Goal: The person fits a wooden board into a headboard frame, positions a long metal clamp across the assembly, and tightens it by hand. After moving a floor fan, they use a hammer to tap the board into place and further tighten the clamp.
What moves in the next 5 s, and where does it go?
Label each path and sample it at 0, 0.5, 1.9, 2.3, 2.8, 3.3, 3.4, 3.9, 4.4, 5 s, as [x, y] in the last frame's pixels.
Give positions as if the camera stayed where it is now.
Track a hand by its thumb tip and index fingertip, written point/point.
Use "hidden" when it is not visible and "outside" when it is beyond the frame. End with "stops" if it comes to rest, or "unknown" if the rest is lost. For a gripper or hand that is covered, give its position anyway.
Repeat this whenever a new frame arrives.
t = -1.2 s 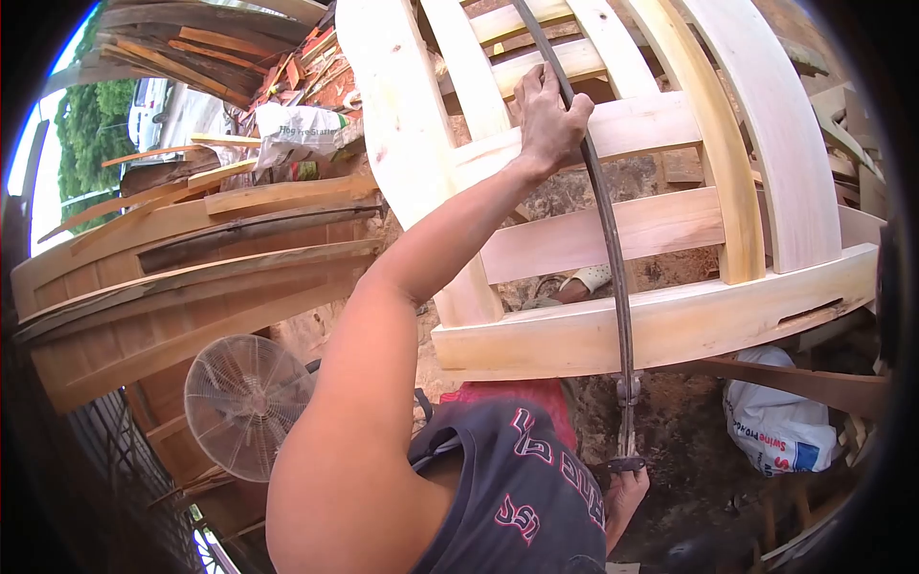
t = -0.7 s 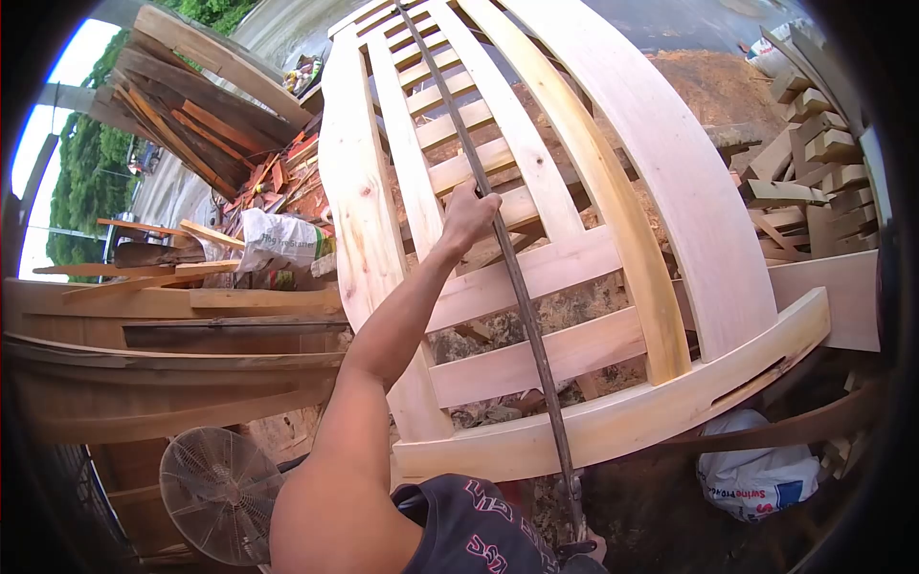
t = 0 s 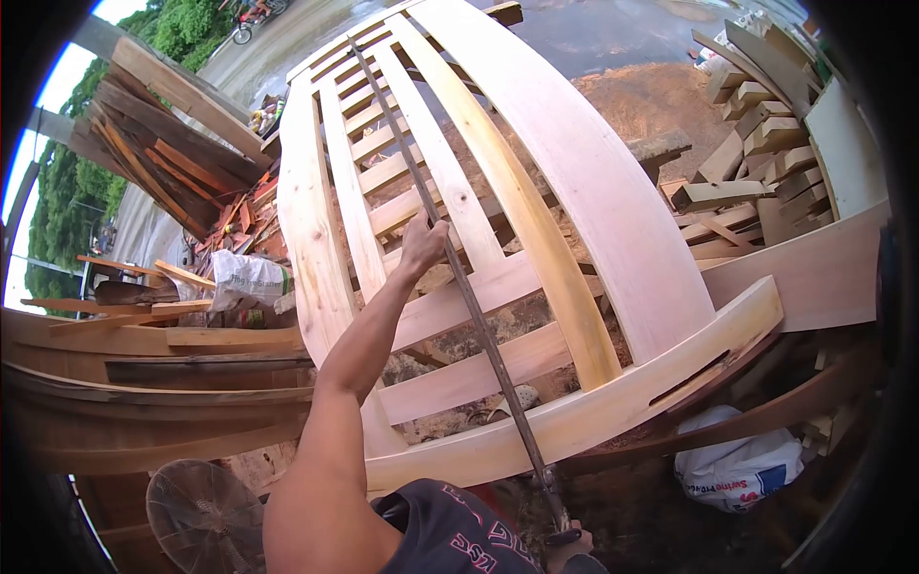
long metal bar clamp: [431, 208] [445, 211] [485, 249] [473, 240] [484, 257] [477, 242] [476, 242] [476, 239] [471, 226] [492, 267]
left hand: [442, 223]/[441, 222] [453, 217]/[455, 214] [471, 203]/[459, 206] [477, 209]/[444, 194] [602, 534]/[605, 512] [589, 536]/[595, 525] [588, 538]/[594, 526] [588, 539]/[594, 527] [589, 538]/[595, 527] [604, 528]/[600, 522]
right hand: [548, 528]/[564, 526] [558, 530]/[563, 535] [580, 547]/[542, 529] [632, 561]/[613, 528] outside/[564, 559] outside outside [663, 521]/[661, 520] [641, 525]/[651, 507] [622, 507]/[628, 505]

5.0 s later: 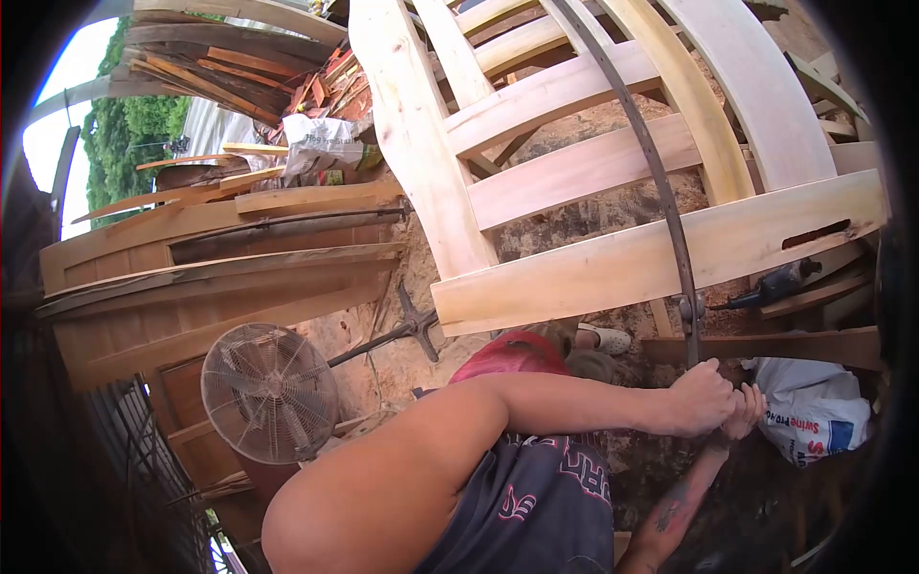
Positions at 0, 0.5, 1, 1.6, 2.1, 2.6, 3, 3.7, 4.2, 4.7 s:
long metal bar clamp: [600, 57] [646, 56] [596, 13] [559, 3] [570, 26] [545, 10] [544, 18] outside outside [576, 27]
left hand: [715, 411]/[711, 401] [698, 421]/[712, 412] [707, 419]/[715, 409] [706, 422]/[708, 413] [707, 425]/[708, 420] [708, 424]/[710, 415] [711, 411]/[711, 400] [706, 423]/[707, 417] [710, 426]/[706, 424] [705, 428]/[740, 420]
right hand: [732, 390]/[738, 389] [740, 408]/[733, 400] [618, 464]/[635, 453] [607, 445]/[634, 422] [618, 428]/[621, 424] [644, 415]/[634, 429] [672, 438]/[636, 436] [676, 438]/[641, 433] [671, 424]/[640, 434] [647, 472]/[640, 461]

